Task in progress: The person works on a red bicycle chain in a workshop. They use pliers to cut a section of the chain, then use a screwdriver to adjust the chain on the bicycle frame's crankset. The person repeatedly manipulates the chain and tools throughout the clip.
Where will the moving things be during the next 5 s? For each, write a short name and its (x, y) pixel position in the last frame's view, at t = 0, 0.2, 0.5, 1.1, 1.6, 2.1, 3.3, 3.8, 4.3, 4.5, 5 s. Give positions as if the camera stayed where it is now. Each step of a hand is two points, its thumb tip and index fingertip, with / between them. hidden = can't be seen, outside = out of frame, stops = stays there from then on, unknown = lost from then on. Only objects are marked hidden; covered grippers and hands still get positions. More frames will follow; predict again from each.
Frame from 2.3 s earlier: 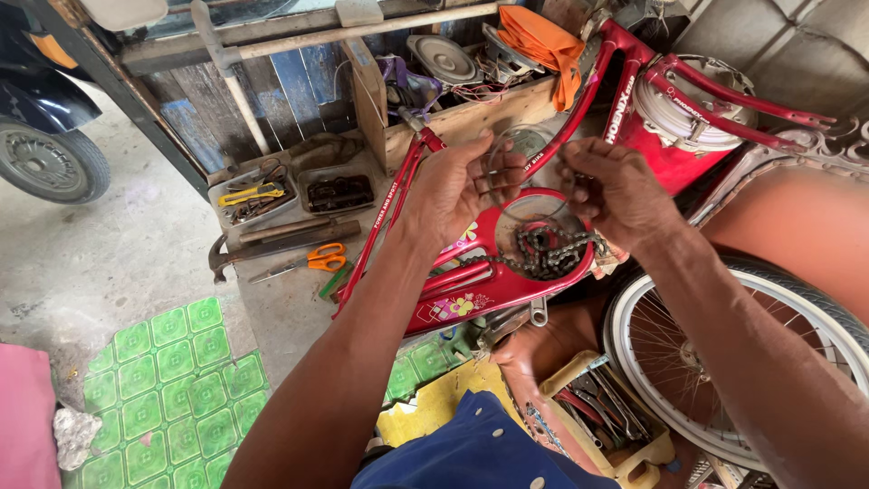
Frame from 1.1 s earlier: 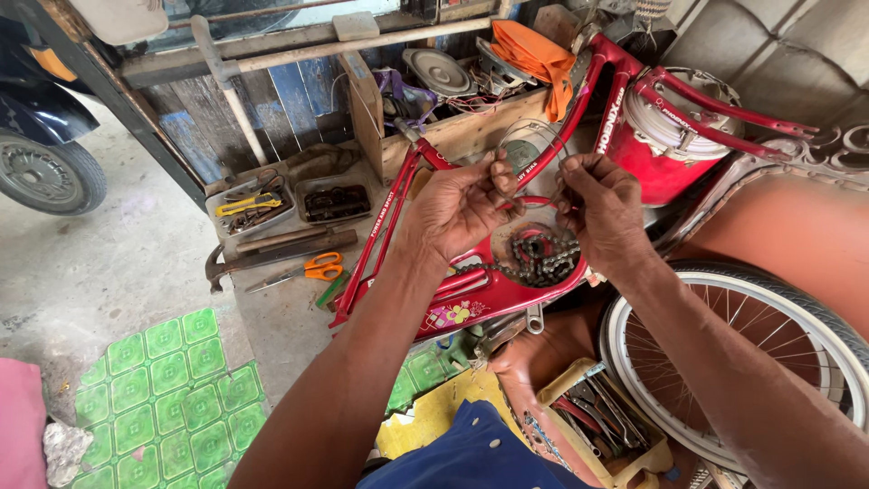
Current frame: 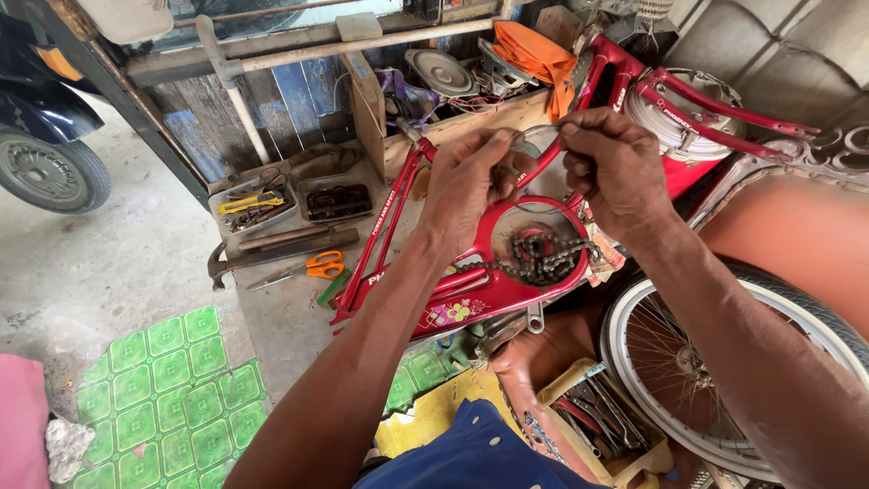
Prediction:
thin metal wire: (538, 128) (539, 124) (539, 122) (545, 120) (518, 106) (523, 118) (524, 121) (499, 192) (488, 192) (490, 187) (523, 146)
left hand: (506, 138)/(519, 142) (510, 145)/(518, 139) (508, 141)/(511, 138) (495, 138)/(497, 136) (471, 129)/(471, 129) (498, 131)/(501, 97) (480, 135)/(496, 144) (424, 112)/(445, 118) (402, 107)/(423, 110) (389, 99)/(409, 101) (421, 126)/(436, 127)
right hand: (570, 133)/(571, 128) (577, 129)/(578, 121) (578, 126)/(577, 126) (590, 119)/(559, 127) (583, 154)/(569, 148) (551, 161)/(543, 152) (585, 136)/(564, 145) (608, 146)/(583, 159) (561, 196)/(558, 191) (566, 184)/(563, 183) (624, 101)/(622, 113)

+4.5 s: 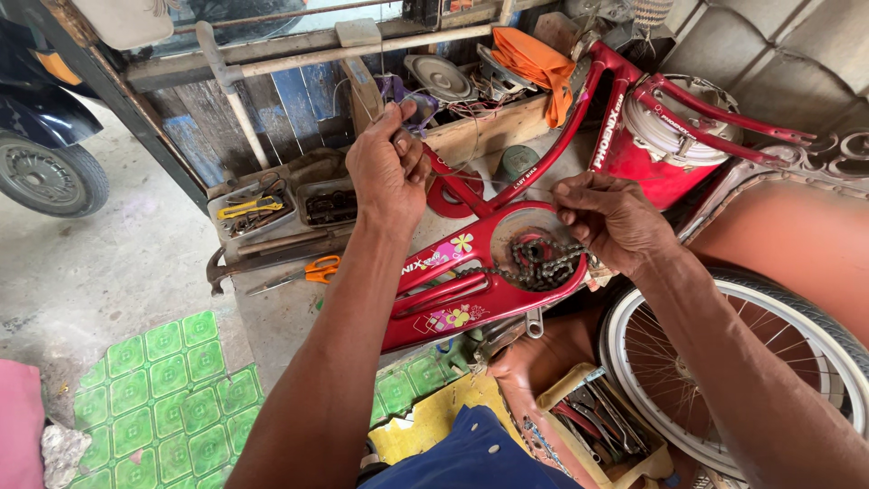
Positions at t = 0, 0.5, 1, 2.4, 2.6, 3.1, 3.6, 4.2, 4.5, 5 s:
thin metal wire: (489, 193) (522, 152) (528, 124) (507, 180) (507, 176) (492, 173) (460, 183) (470, 174) (472, 177) (551, 162)
left hand: (389, 105)/(409, 108) (420, 132)/(435, 133) (451, 133)/(455, 134) (469, 128)/(474, 120) (461, 119)/(470, 113) (447, 124)/(454, 118) (443, 112)/(452, 106) (320, 156)/(331, 151) (301, 164)/(318, 163) (555, 166)/(550, 164)
right hand: (565, 189)/(561, 188) (623, 108)/(621, 120) (643, 124)/(641, 135) (573, 149)/(544, 148) (582, 163)/(551, 161) (608, 148)/(579, 121) (480, 252)/(468, 246) (614, 166)/(609, 176) (587, 176)/(587, 169) (566, 185)/(575, 165)

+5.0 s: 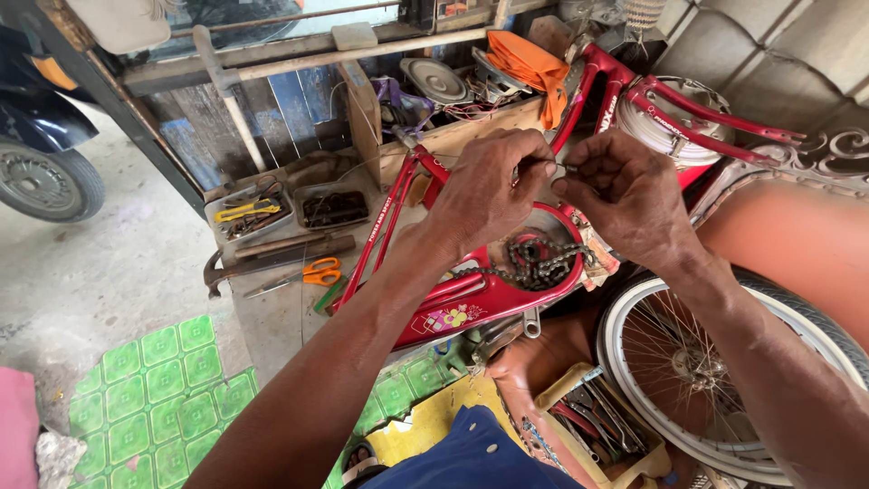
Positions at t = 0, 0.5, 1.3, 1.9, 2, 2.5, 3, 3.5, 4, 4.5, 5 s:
thin metal wire: (546, 162) (559, 171) (528, 165) (533, 159) (521, 139) (492, 114) (515, 173) (428, 186) (358, 179) (335, 186) (352, 165)
left hand: (549, 166)/(545, 164) (562, 175)/(561, 175) (533, 179)/(530, 167) (530, 163)/(528, 159) (497, 135)/(495, 137) (455, 125)/(459, 125) (513, 180)/(512, 172) (417, 195)/(422, 185) (336, 190)/(342, 179) (331, 191)/(332, 179) (354, 177)/(355, 172)
right hand: (561, 184)/(570, 165) (575, 188)/(580, 186) (551, 182)/(559, 183) (557, 169)/(558, 171) (594, 145)/(593, 143) (623, 127)/(625, 127) (548, 188)/(551, 183) (450, 192)/(450, 183) (436, 172)/(439, 176) (437, 220)/(438, 218) (451, 259)/(453, 253)

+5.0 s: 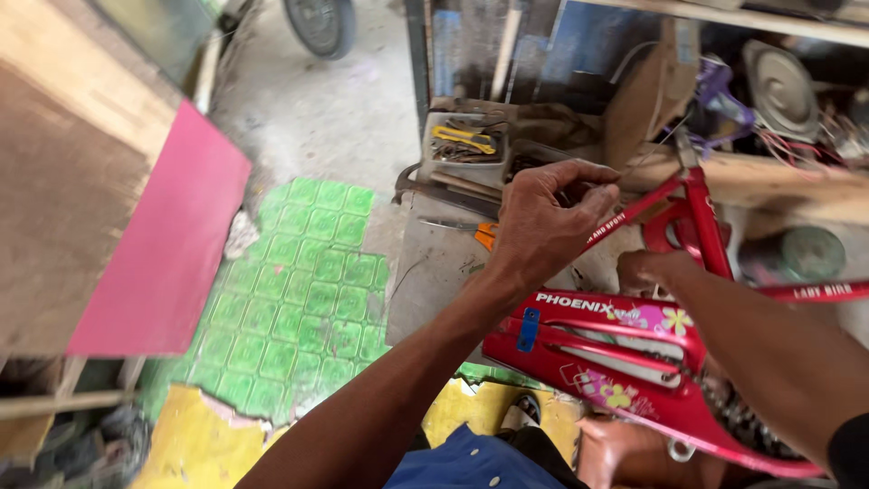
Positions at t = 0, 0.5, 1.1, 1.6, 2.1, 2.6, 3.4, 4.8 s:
thin metal wire: (618, 174) (618, 168) (661, 178) (687, 199) outside outside outside outside
green and yellow handled pliers: hidden hidden (609, 262) (763, 229) outside outside (864, 402) outside
left hand: (612, 191)/(613, 181) (615, 175)/(615, 165) (653, 190)/(657, 179) (678, 210)/(689, 197) (860, 328)/(854, 312) outside outside/(856, 349) (863, 327)/(860, 329)
right hand: (623, 297)/(629, 290) (589, 305)/(601, 282) (625, 277)/(637, 257) (748, 241)/(749, 244) outside/(847, 396) outside/(862, 450) (798, 405)/(807, 414) (826, 413)/(807, 426)

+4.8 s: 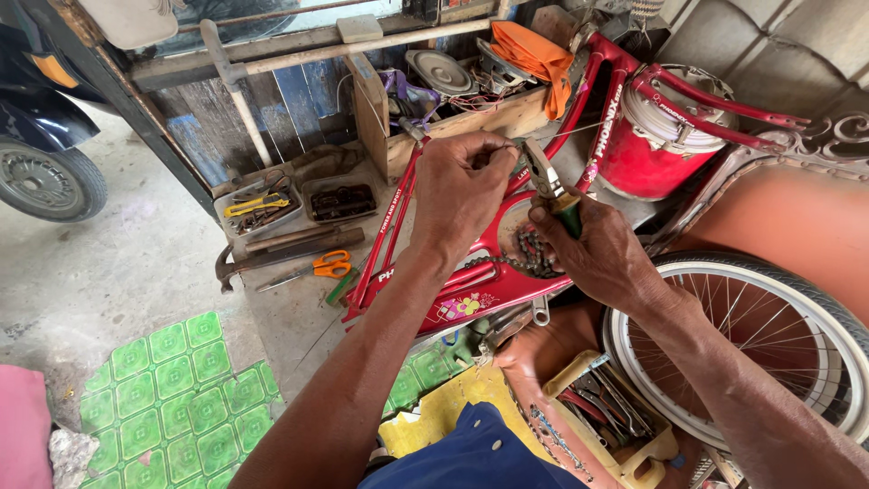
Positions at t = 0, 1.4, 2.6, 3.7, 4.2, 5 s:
thin metal wire: (520, 144) (522, 154) (512, 156) (498, 153) (498, 146) (522, 170)
green and yellow handled pliers: (557, 198) (553, 203) (548, 202) (549, 202) (546, 191) (632, 101)
left hand: (509, 155)/(515, 159) (512, 162)/(515, 163) (504, 162)/(511, 164) (493, 159)/(497, 165) (490, 154)/(493, 159) (487, 171)/(506, 178)
right hand: (535, 212)/(544, 229) (533, 221)/(538, 204) (530, 218)/(533, 242) (534, 217)/(546, 186) (528, 207)/(539, 189) (560, 121)/(580, 100)

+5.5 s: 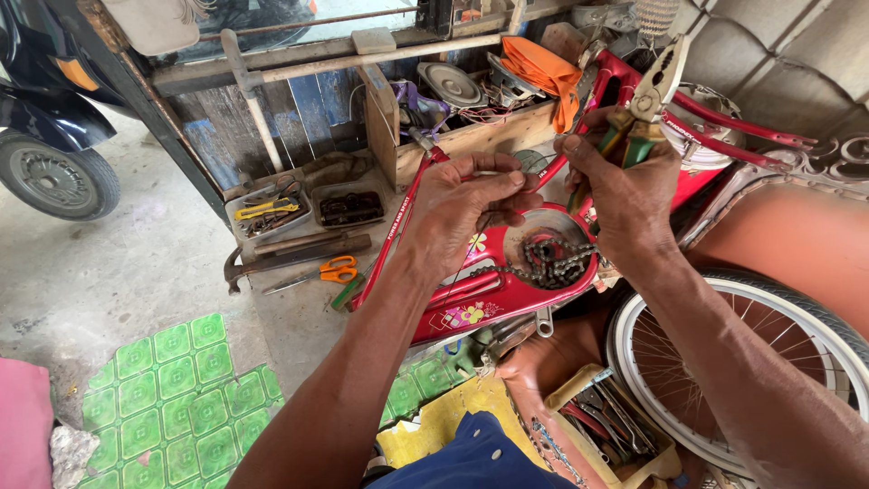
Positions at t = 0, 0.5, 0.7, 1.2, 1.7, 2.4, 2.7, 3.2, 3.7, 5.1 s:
thin metal wire: (536, 163) (543, 161) (539, 167) (540, 163) (539, 167) (502, 152) (515, 158) (507, 168) (492, 177) (318, 178)
green and yellow handled pliers: (638, 122) (656, 108) (658, 109) (635, 118) (634, 126) (584, 194) (549, 215) (550, 214) (538, 213) (412, 231)
left hand: (515, 176)/(517, 164) (522, 175)/(519, 197) (518, 176)/(519, 189) (523, 175)/(521, 179) (526, 172)/(525, 170) (491, 162)/(501, 163) (509, 167)/(511, 161) (503, 172)/(504, 175) (492, 175)/(490, 182) (317, 183)/(326, 179)
right hand: (568, 140)/(587, 123) (583, 127)/(604, 111) (586, 128)/(604, 114) (566, 139)/(584, 124) (561, 146)/(580, 129) (551, 210)/(556, 199) (531, 234)/(545, 241) (529, 233)/(549, 259) (528, 234)/(548, 213) (399, 249)/(421, 252)

